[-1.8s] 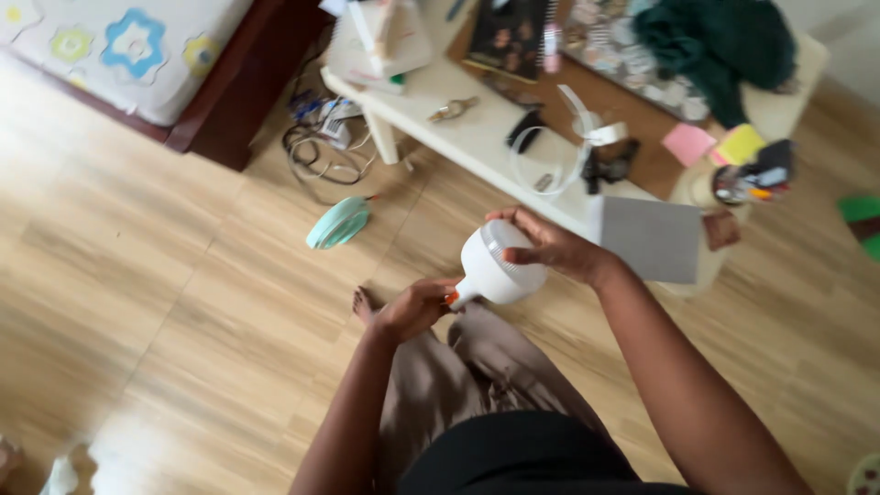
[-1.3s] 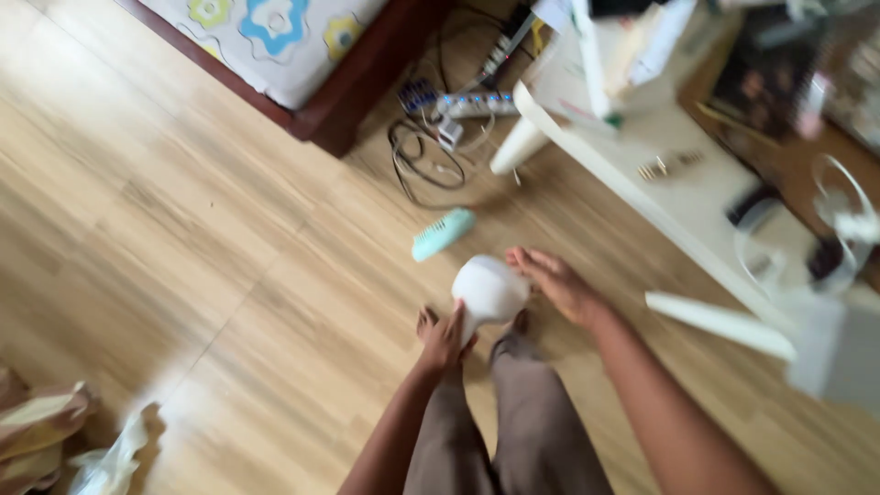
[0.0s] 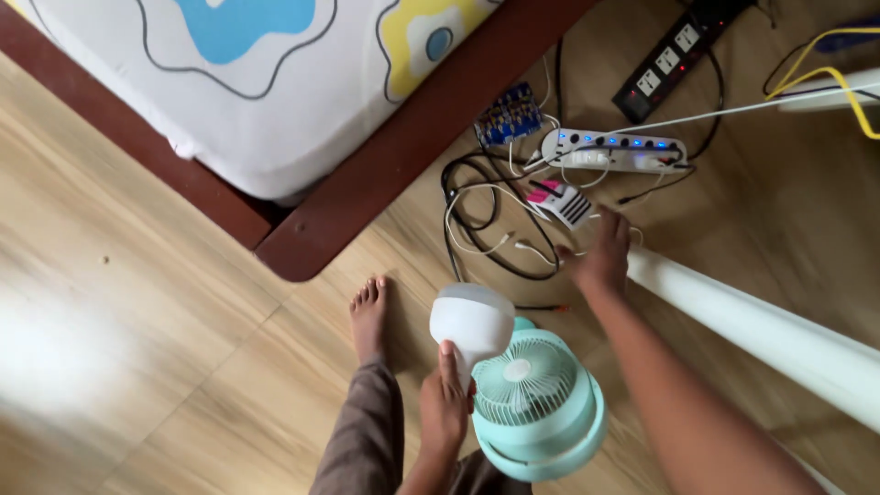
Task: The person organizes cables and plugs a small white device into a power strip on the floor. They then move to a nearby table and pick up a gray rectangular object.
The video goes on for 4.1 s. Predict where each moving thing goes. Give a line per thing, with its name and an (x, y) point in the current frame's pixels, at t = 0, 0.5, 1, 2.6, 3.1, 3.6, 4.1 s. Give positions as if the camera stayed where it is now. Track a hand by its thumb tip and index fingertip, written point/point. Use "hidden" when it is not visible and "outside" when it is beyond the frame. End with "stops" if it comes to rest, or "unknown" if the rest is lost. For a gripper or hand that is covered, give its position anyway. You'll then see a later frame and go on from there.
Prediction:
white rechargeable light bulb: (472, 323) (477, 320) (462, 309) (480, 307) (480, 325) (464, 338) (484, 331)
white and pink power bank: (558, 202) (550, 209) (572, 239) outside stops
white power strip: (615, 151) (615, 151) (615, 151) (615, 151) (608, 188) stops
left hand: (443, 348)/(470, 393) (447, 344)/(481, 387) (429, 336)/(470, 374) (450, 334)/(489, 375) (443, 348)/(478, 389) (359, 363)/(353, 348) (372, 321)/(373, 297)
right hand: (561, 248)/(599, 213) (555, 237)/(567, 194) (619, 277)/(624, 251) (609, 223)/(605, 226) (607, 183)/(595, 196) (599, 171)/(589, 185) (567, 210)/(564, 234)

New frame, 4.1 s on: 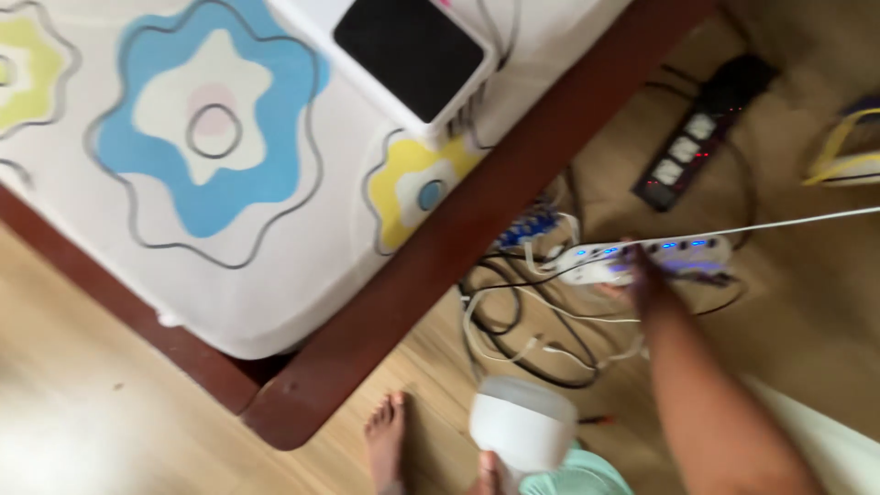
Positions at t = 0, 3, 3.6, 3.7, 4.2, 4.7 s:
white rechargeable light bulb: (521, 425) hidden hidden hidden (517, 430) (501, 422)
white power strip: (642, 260) outside stops
long white charging cable: (784, 223) outside (612, 54) (832, 14) (731, 289) (753, 244)
right hand: (597, 285)/(597, 309) outside unknown

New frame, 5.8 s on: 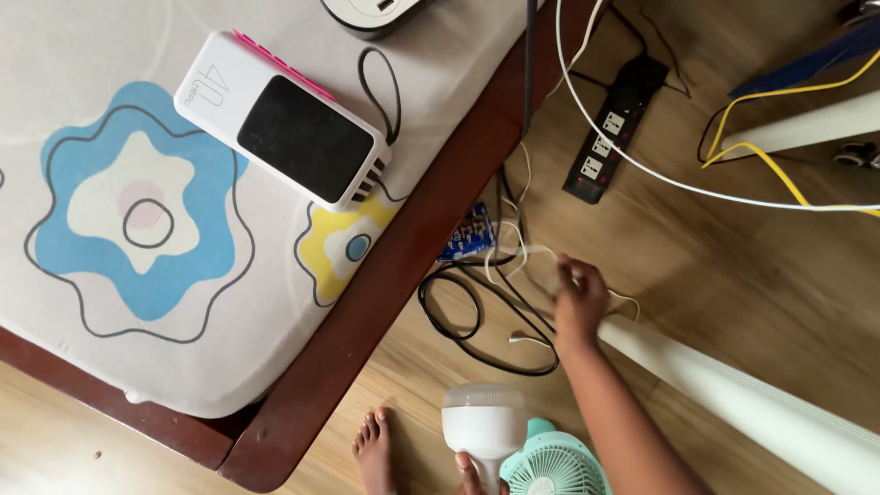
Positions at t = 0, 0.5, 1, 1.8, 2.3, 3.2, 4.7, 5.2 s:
white rechargeable light bulb: (484, 422) (476, 421) (463, 420) (443, 423) (458, 408) (448, 397) (466, 412) (454, 438)
white USB cable: (516, 254) (524, 359) (532, 476) (534, 445) (528, 313) outside stops
thick black power cord: (452, 302) (452, 302) (452, 302) (452, 302) (452, 302) (452, 302) (476, 313) (615, 461)

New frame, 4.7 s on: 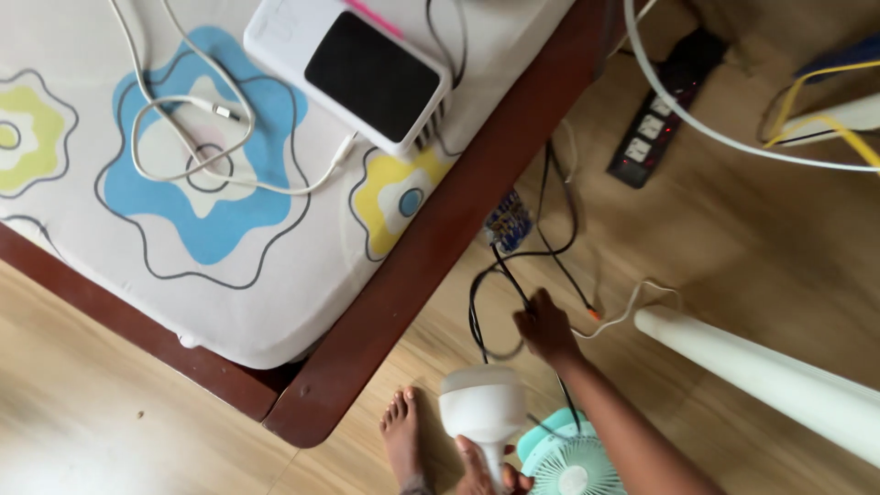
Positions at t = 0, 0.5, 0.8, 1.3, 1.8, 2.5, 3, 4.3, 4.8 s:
white rechargeable light bulb: (483, 406) (467, 432) (429, 469) outside outside (201, 457) (468, 352) (597, 256) (591, 280)
black power strip: (664, 110) (664, 110) (664, 110) (664, 110) (664, 110) (664, 110) (664, 110) (628, 164) (728, 190)
thick black power cord: (502, 302) (655, 491) outside hidden hidden outside stops
left hand: (450, 430)/(504, 440) (431, 482)/(493, 489) unknown
right hand: (518, 311)/(533, 308) (722, 494)/(726, 456) outside unknown

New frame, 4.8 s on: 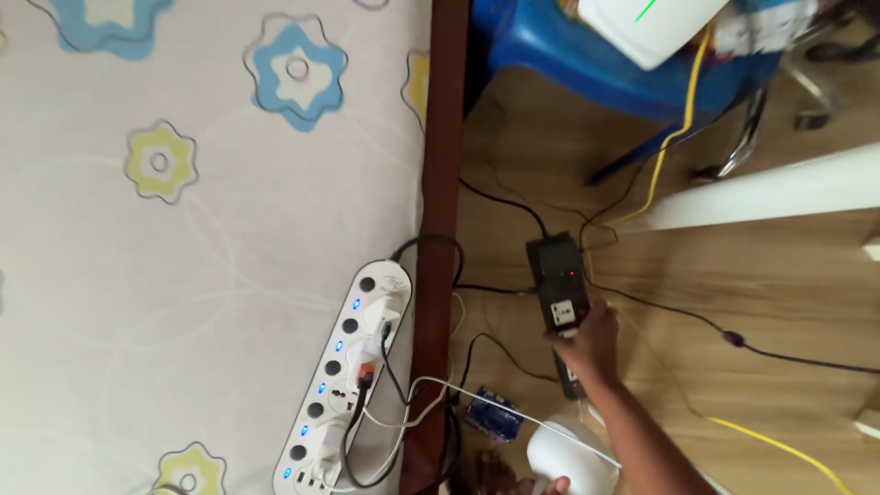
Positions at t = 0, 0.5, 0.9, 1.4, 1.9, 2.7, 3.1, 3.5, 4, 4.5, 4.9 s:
white rechargeable light bulb: (522, 416) (528, 438) (471, 431) (440, 441) (442, 443) outside outside outside outside outside outside
black power strip: (564, 309) (667, 346) (673, 338) (384, 133) (293, 106) (263, 148) stops
cream USB cable: (433, 406) (433, 406) (433, 406) (433, 406) (433, 406) (433, 406) (433, 406) (433, 406) (433, 406) (439, 291) (400, 279)
right hand: (547, 335)/(587, 308) (602, 383)/(699, 334) (558, 419)/(714, 308) (364, 177)/(431, 123) (279, 147)/(349, 76) (434, 326)/(460, 283) outside outside outside (441, 464)/(417, 420) outside

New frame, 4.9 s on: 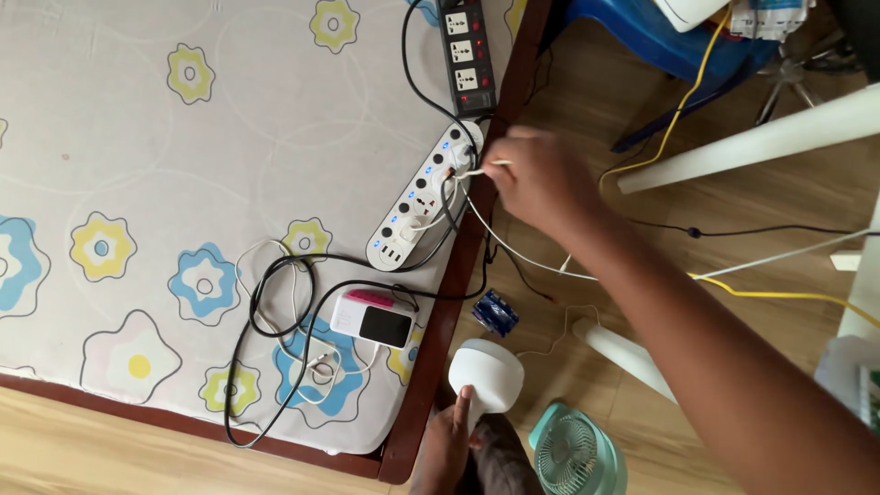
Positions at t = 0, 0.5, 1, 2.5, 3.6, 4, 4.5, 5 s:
white rechargeable light bulb: (485, 377) (480, 385) (466, 393) (477, 398) (492, 363) (496, 358) (493, 359) (492, 365)
cream USB cable: (488, 166) (447, 163) outside (282, 170) stops
short thin white cable: (565, 327) (565, 327) (565, 327) (565, 327) (557, 303) (565, 308) (510, 259) (521, 254)
black cable with orange connectors: (523, 279) (523, 279) (523, 279) (523, 279) (523, 279) (523, 279) (514, 261) (525, 240)
left hand: (462, 391)/(478, 423) (457, 394)/(467, 427) (440, 407)/(455, 432) (454, 408)/(459, 442) (479, 394)/(477, 368) (487, 365)/(489, 378) (479, 366)/(486, 384) (477, 375)/(484, 396)
right hand: (489, 175)/(496, 177) (471, 137)/(475, 141) (168, 55)/(196, 60) (503, 342)/(493, 341) (549, 312)/(552, 305) (552, 310)/(572, 309) (497, 265)/(507, 244) (524, 268)/(528, 280)

